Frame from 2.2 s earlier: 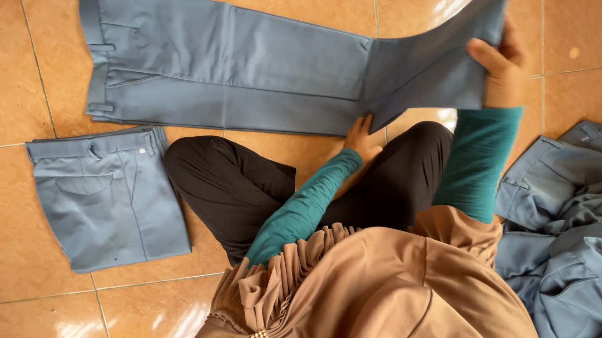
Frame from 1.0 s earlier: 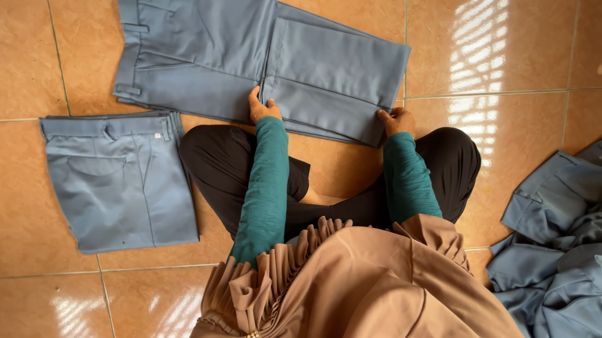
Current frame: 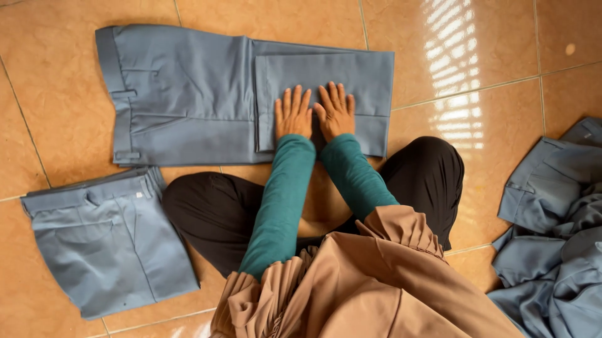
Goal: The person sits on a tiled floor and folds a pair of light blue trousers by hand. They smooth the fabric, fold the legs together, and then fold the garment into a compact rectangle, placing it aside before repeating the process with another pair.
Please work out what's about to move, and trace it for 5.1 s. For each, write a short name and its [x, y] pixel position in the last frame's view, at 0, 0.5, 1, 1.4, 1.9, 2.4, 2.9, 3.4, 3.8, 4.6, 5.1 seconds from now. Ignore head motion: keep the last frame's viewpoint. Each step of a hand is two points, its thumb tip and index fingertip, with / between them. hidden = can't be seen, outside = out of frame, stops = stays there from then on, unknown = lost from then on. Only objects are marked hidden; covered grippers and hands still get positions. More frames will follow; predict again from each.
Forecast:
light blue trousers: [246, 99] [246, 97] [250, 96] [252, 101] [296, 112] [300, 126] [304, 105] [316, 99] [318, 107] [306, 110] [306, 109]
left hand: [309, 110]/[305, 92] [316, 77]/[312, 56] [300, 85]/[284, 64] [283, 122]/[268, 105] [323, 132]/[313, 112] [332, 166]/[339, 168] [335, 177]/[332, 179] [251, 130]/[243, 129] [259, 132]/[253, 133] [296, 135]/[285, 117] [294, 137]/[284, 119]
right hand: [319, 105]/[323, 87] [322, 77]/[328, 55] [383, 63]/[404, 45] [379, 109]/[398, 94] [419, 137]/[433, 112] [320, 110]/[340, 78] [329, 147]/[336, 117] [338, 140]/[341, 113] [341, 139]/[344, 111] [312, 140]/[320, 118] [290, 127]/[291, 106]

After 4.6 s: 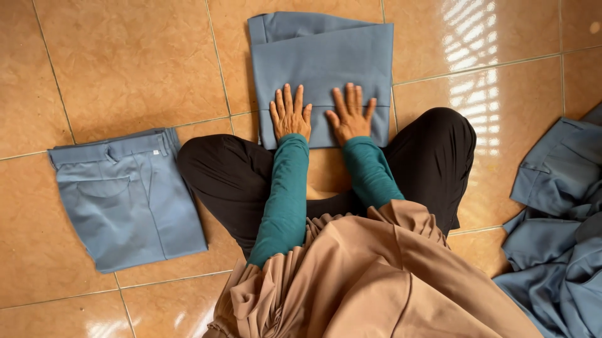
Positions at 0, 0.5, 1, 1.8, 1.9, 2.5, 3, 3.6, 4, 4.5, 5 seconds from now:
light blue trousers: [323, 80] [323, 79] [321, 80] [319, 71] [318, 70] [315, 80] [280, 73] [317, 75] [327, 81] [325, 79] [325, 76]
left hand: [311, 106]/[301, 87] [309, 108]/[300, 89] [308, 104]/[299, 85] [284, 110]/[254, 99] [285, 112]/[255, 101] [288, 109]/[274, 110] [331, 76]/[293, 48] [290, 114]/[281, 120] [295, 116]/[283, 103] [307, 95]/[299, 76] [346, 86]/[328, 64]
right hand: [327, 111]/[335, 88] [306, 97]/[308, 76] [355, 68]/[372, 50] [354, 83]/[362, 61] [357, 84]/[362, 61] [349, 137]/[345, 98] [335, 134]/[331, 119] [349, 117]/[357, 98] [375, 112]/[388, 89] [348, 110]/[358, 90] [350, 61]/[342, 61]

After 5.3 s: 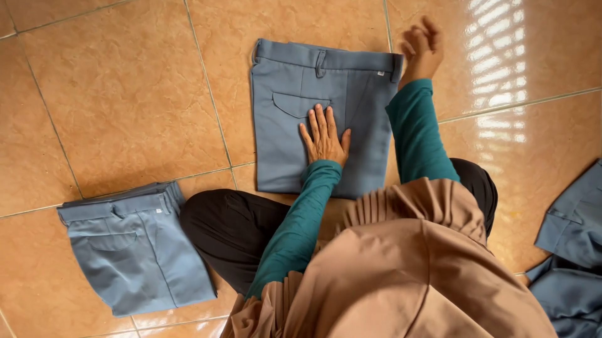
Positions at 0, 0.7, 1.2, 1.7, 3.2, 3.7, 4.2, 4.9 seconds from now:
light blue trousers: [324, 117] [328, 118] [334, 115] [335, 119] [142, 248] [141, 257] stops
left hand: [348, 130]/[328, 108] [331, 127]/[314, 109] [292, 126]/[259, 123] [295, 127]/[282, 132] [123, 261]/[116, 268] [146, 255]/[119, 263] [170, 242]/[148, 247] [174, 238]/[151, 243]
right hand: [405, 34]/[415, 23] [397, 101]/[404, 87] [383, 121]/[392, 116] [377, 124]/[386, 115] [188, 259]/[184, 240] [156, 243]/[134, 225] unknown

